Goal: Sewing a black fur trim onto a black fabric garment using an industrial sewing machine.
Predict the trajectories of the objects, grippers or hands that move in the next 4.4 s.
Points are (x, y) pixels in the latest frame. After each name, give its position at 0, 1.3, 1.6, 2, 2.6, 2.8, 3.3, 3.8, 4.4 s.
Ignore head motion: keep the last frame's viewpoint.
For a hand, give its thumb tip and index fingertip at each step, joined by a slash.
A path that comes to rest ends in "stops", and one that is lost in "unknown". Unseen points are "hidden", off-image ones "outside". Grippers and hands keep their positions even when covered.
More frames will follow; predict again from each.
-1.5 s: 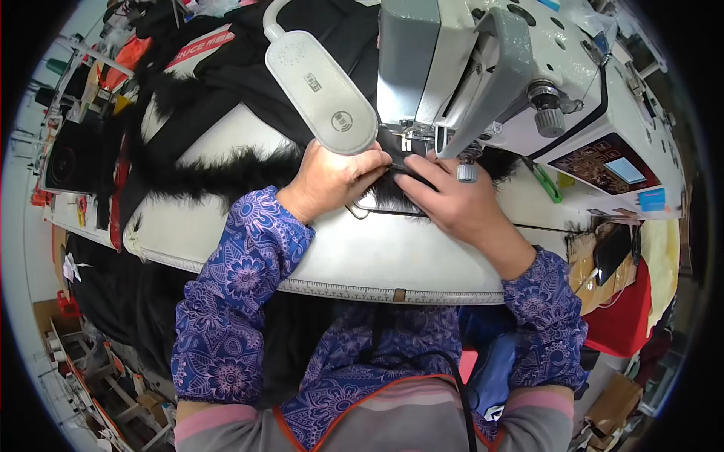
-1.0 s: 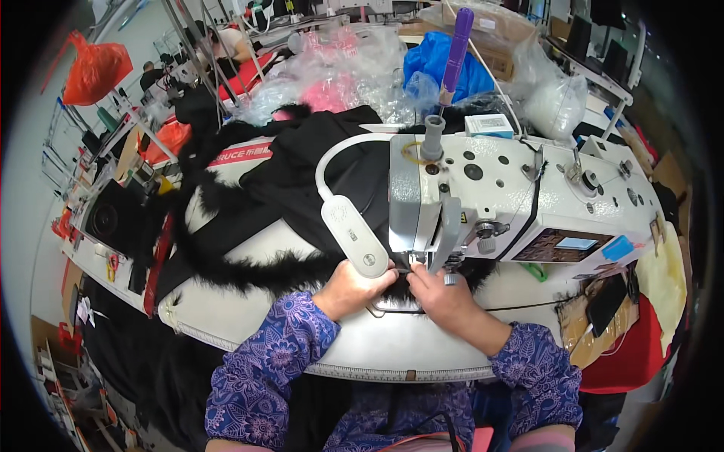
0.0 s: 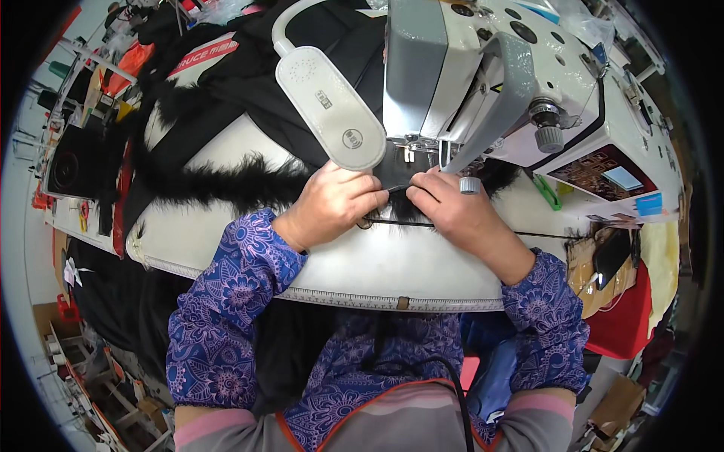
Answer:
black fur trim: (224, 184) (226, 172) (227, 172) (229, 166) (230, 173) stops
left hand: (371, 205)/(383, 193) (377, 163)/(391, 157) (379, 160)/(392, 153) (378, 172)/(389, 159) (334, 154)/(352, 141) (326, 159)/(348, 144) (393, 183)/(404, 172) (379, 200)/(398, 186) (376, 179)/(396, 170)
right hand: (426, 205)/(415, 192) (429, 175)/(433, 164) (430, 165)/(441, 164) (453, 180)/(451, 174) (445, 202)/(421, 186) (444, 202)/(422, 186) (424, 193)/(422, 180) (439, 201)/(430, 187) (429, 190)/(424, 174)

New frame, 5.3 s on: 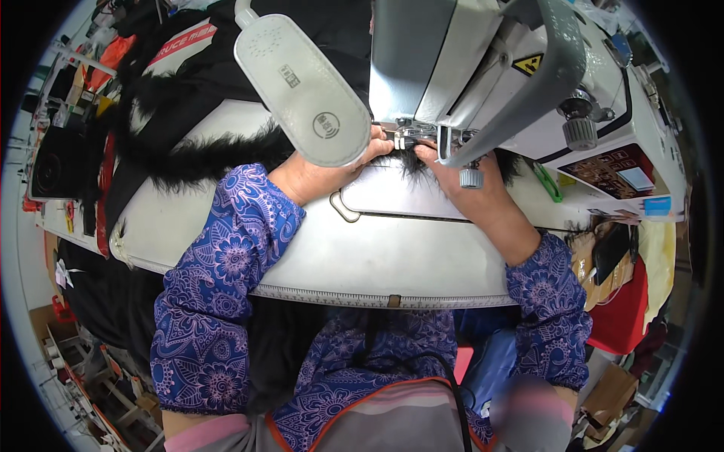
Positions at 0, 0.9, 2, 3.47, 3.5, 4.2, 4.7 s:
left hand: (366, 154)/(376, 148) (370, 188)/(383, 173) (367, 185)/(383, 173) (371, 149)/(386, 138) (369, 151)/(384, 140) (359, 190)/(382, 173) (363, 183)/(380, 172)
right hand: (419, 161)/(425, 148) (446, 199)/(434, 182) (431, 192)/(420, 182) (423, 153)/(424, 145) (424, 152)/(424, 146) (426, 196)/(411, 184) (423, 186)/(424, 177)

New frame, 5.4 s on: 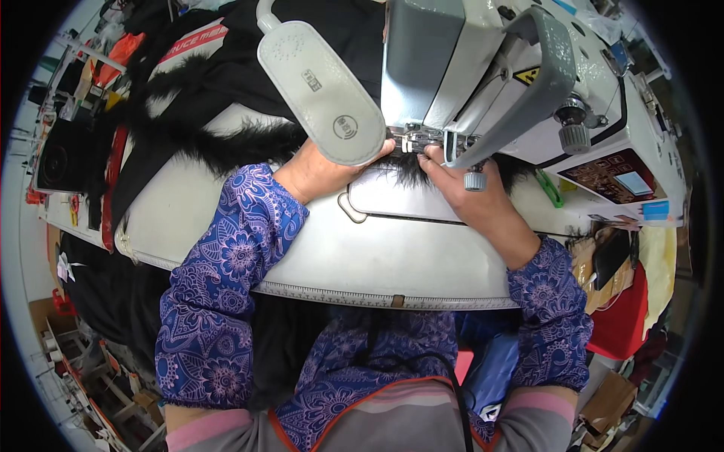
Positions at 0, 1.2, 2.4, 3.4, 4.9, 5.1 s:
black fur trim: (226, 149) (224, 148) (278, 125) (323, 178) (219, 146) (220, 147)
black fabric garment: (243, 72) (243, 69) (335, 25) (240, 58) (233, 78) (233, 70)
left hand: (376, 159)/(387, 146) (390, 155)/(381, 142) outside (362, 101)/(377, 79) (298, 50)/(316, 46) (278, 109)/(293, 96)
right hand: (439, 178)/(423, 162) (423, 169)/(426, 160) (421, 192)/(411, 181) (421, 201)/(408, 192) (422, 193)/(409, 183) (425, 202)/(414, 190)

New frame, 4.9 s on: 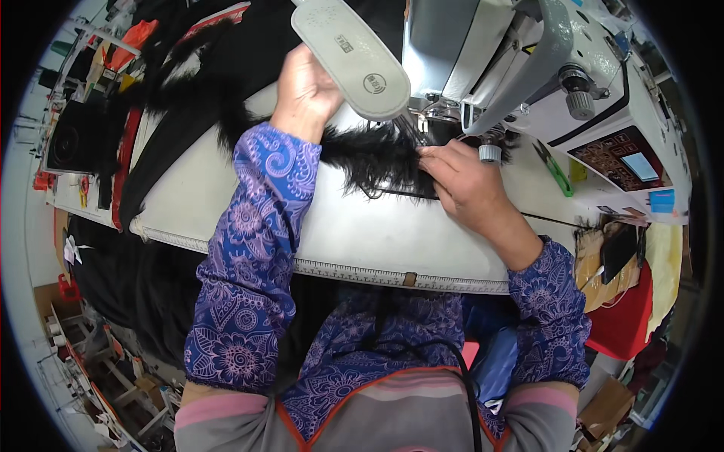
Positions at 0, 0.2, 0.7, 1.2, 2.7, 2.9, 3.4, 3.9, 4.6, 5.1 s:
black fur trim: (238, 122) (238, 122) (233, 114) (251, 128) (247, 117) (249, 119) (253, 117) stops
black fabric garment: (255, 56) (255, 50) (256, 53) (255, 50) (260, 41) (262, 39) (266, 37) (263, 38) stops
left hand: (318, 33)/(336, 30) (298, 88)/(312, 76) (382, 72)/(399, 54) (359, 157)/(383, 145) (394, 153)/(407, 140) (394, 151)/(406, 143) (396, 162)/(404, 149) (396, 158)/(404, 146) stops
right hand: (436, 175)/(424, 164) (439, 184)/(429, 171) (437, 188)/(428, 178) (434, 194)/(424, 183) (445, 171)/(447, 156) (438, 183)/(446, 171) (438, 166)/(439, 153) (446, 169)/(440, 153) (446, 170)/(444, 157) (455, 166)/(437, 156)

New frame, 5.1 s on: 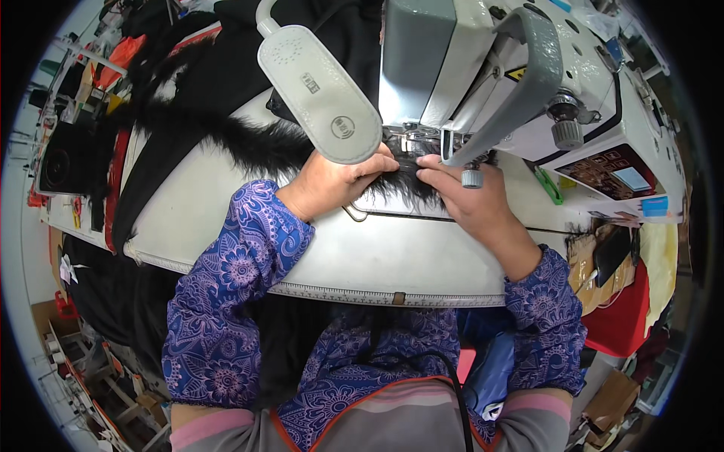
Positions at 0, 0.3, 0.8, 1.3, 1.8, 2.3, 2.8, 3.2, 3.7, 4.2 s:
left hand: (382, 172)/(390, 163) (381, 167)/(394, 157) (385, 162)/(397, 153) (389, 154)/(397, 148) (376, 145)/(380, 132) (389, 185)/(400, 167) (378, 176)/(386, 163) (380, 169)/(389, 157) (378, 172)/(388, 158) (371, 182)/(389, 171)
right hand: (441, 182)/(422, 173) (444, 176)/(422, 169) (437, 170)/(427, 163) (438, 168)/(425, 163) (440, 162)/(431, 158) (459, 189)/(445, 176) (425, 187)/(417, 171) (421, 185)/(420, 168) (416, 185)/(420, 171) (438, 193)/(427, 182)

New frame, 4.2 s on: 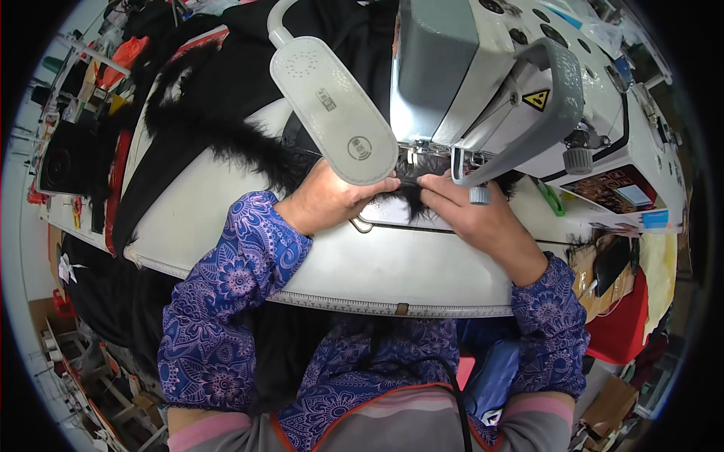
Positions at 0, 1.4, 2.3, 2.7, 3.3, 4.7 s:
left hand: (376, 192)/(394, 181) (382, 171)/(396, 151) (381, 169)/(389, 159) (393, 186)/(401, 175) (394, 179)/(402, 168) (389, 159)/(401, 148)
right hand: (442, 204)/(431, 193) (451, 186)/(430, 171) (454, 186)/(455, 181) (442, 203)/(429, 187) (432, 190)/(435, 178) (441, 174)/(427, 165)

